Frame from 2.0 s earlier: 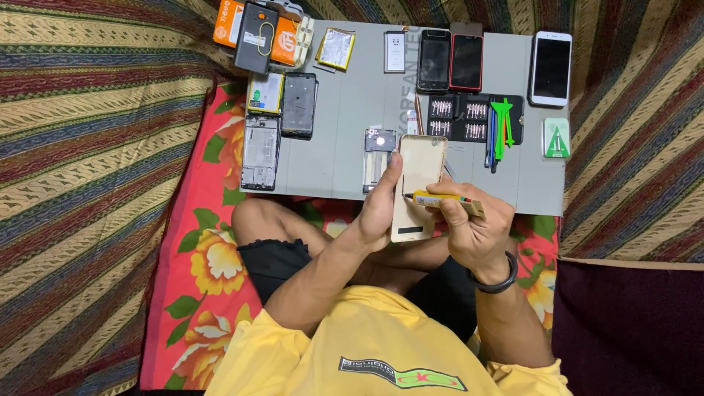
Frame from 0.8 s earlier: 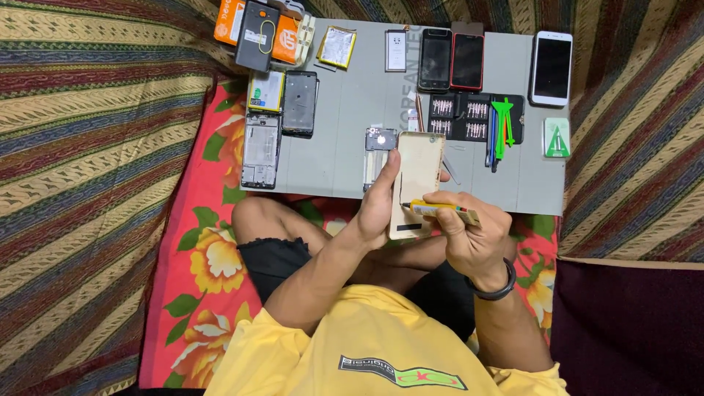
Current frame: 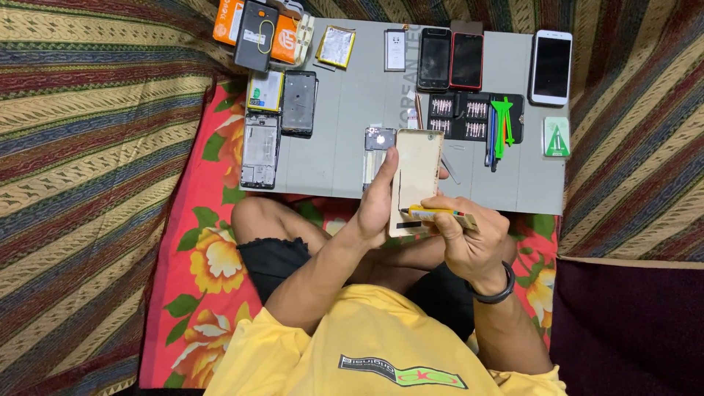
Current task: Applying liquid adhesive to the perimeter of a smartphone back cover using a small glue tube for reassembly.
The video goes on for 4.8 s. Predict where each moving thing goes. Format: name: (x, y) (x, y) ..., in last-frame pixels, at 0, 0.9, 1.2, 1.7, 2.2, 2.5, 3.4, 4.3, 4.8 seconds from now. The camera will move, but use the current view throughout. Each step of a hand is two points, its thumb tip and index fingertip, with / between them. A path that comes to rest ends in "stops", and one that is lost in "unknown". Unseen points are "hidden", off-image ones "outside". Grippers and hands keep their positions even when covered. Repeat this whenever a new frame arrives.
small yellow glue tube: (439, 215) (440, 213) (440, 210) (442, 207) (443, 203) (445, 200) (449, 195) (451, 190) (452, 189)
right hand: (439, 209)/(425, 200) (438, 207)/(424, 200) (442, 205)/(425, 197) (443, 201)/(426, 191) (445, 194)/(427, 186) (449, 193)/(431, 186) (453, 187)/(436, 184) (459, 184)/(439, 177) (456, 183)/(439, 175)

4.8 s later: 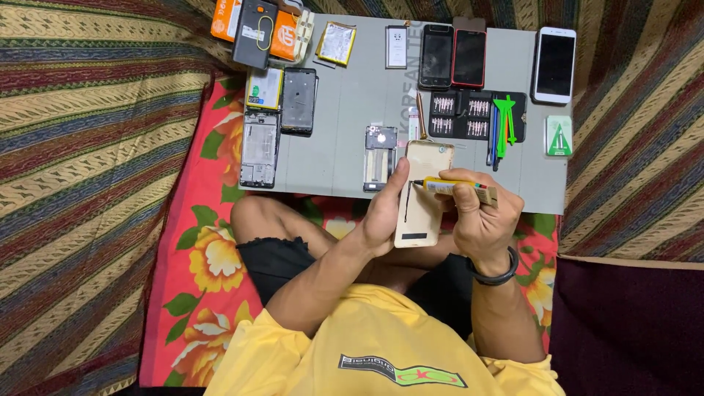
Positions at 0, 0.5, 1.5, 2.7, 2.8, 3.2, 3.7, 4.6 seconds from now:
small yellow glue tube: (454, 187) (456, 187) (450, 195) (446, 206) (445, 207) (444, 211) stops
right hand: (458, 181)/(441, 173) (462, 180)/(443, 174) (455, 187)/(437, 182) (448, 197)/(432, 193) (448, 199)/(433, 193) (446, 203)/(429, 196) (446, 206)/(428, 200) (449, 204)/(434, 197)

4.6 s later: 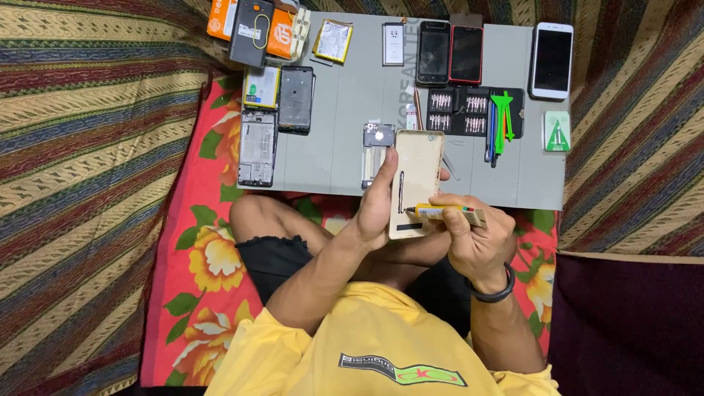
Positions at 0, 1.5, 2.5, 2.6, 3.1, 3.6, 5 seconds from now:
small yellow glue tube: (445, 212) (450, 200) (451, 195) (452, 193) (453, 191) (457, 189) (452, 197)
right hand: (448, 203)/(433, 197) (455, 193)/(437, 187) (455, 188)/(438, 183) (457, 187)/(439, 180) (460, 183)/(442, 178) (461, 181)/(443, 174) (458, 188)/(440, 181)

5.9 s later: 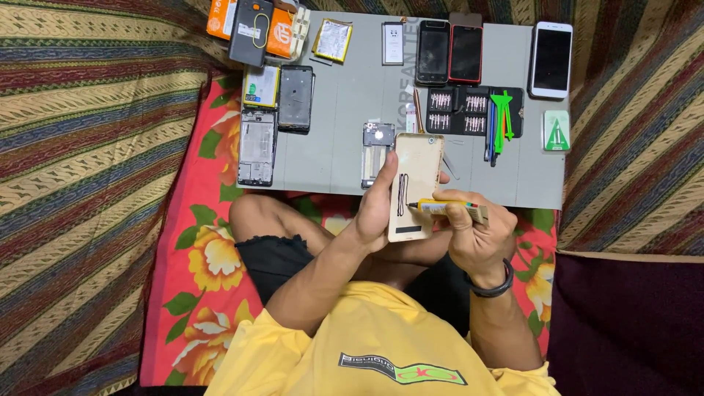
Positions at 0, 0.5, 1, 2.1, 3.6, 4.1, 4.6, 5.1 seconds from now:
small yellow glue tube: (448, 207) (445, 214) (444, 215) (448, 202) (454, 184) (456, 184) (452, 192) (450, 199)
right hand: (450, 198)/(435, 193) (449, 205)/(434, 199) (447, 206)/(432, 200) (453, 194)/(437, 186) (459, 175)/(443, 171) (466, 175)/(446, 169) (460, 181)/(443, 177) (453, 188)/(441, 183)

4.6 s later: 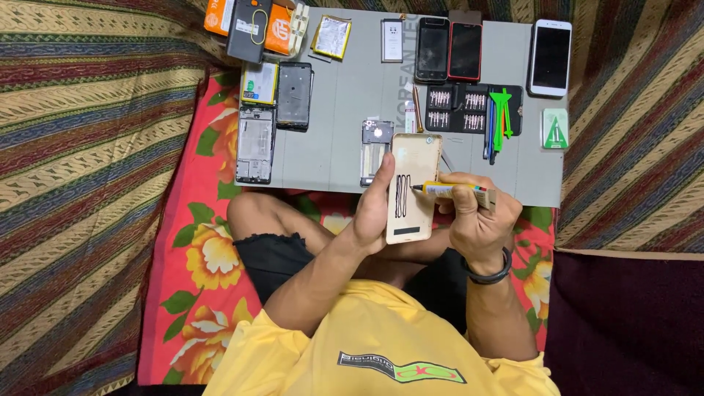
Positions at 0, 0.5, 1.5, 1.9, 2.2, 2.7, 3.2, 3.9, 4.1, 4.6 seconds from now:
small yellow glue tube: (452, 190) (450, 198) (448, 209) (446, 211) (447, 213) (449, 213) (451, 208) (453, 198) (454, 195) (458, 191)
right hand: (460, 179)/(443, 176) (454, 187)/(441, 181) (453, 200)/(437, 194) (450, 202)/(435, 197) (450, 204)/(434, 200) (454, 205)/(437, 200) (460, 199)/(441, 192) (461, 189)/(440, 184) (464, 188)/(444, 183) (466, 181)/(449, 177)

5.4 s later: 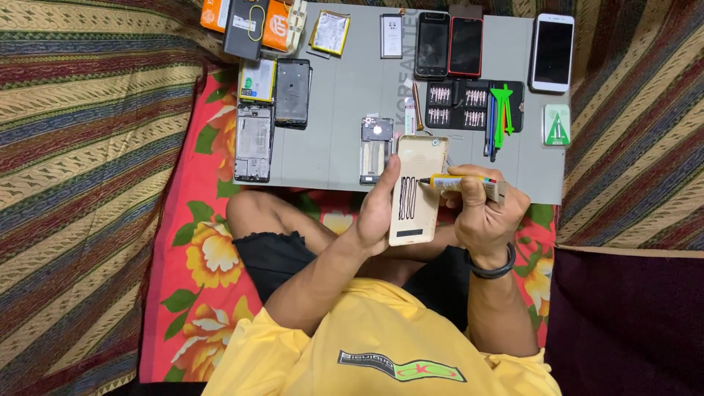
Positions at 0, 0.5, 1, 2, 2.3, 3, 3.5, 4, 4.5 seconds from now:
beige phone back cover: (418, 190) (419, 191) (418, 189) (412, 186) (412, 185) (409, 182) (407, 180) stops
small yellow glue tube: (461, 183) (462, 182) (462, 183) (456, 193) (455, 196) (452, 201) (448, 206) stops
left hand: (384, 156)/(429, 166) (387, 155)/(432, 166) (384, 156)/(429, 168) (386, 151)/(441, 167) (382, 153)/(434, 165) (379, 153)/(431, 165) (375, 150)/(430, 163) stops
right hand: (470, 174)/(451, 169) (472, 174)/(453, 168) (475, 173)/(455, 169) (465, 183)/(449, 180) (460, 185)/(442, 182) (458, 193)/(441, 188) stops

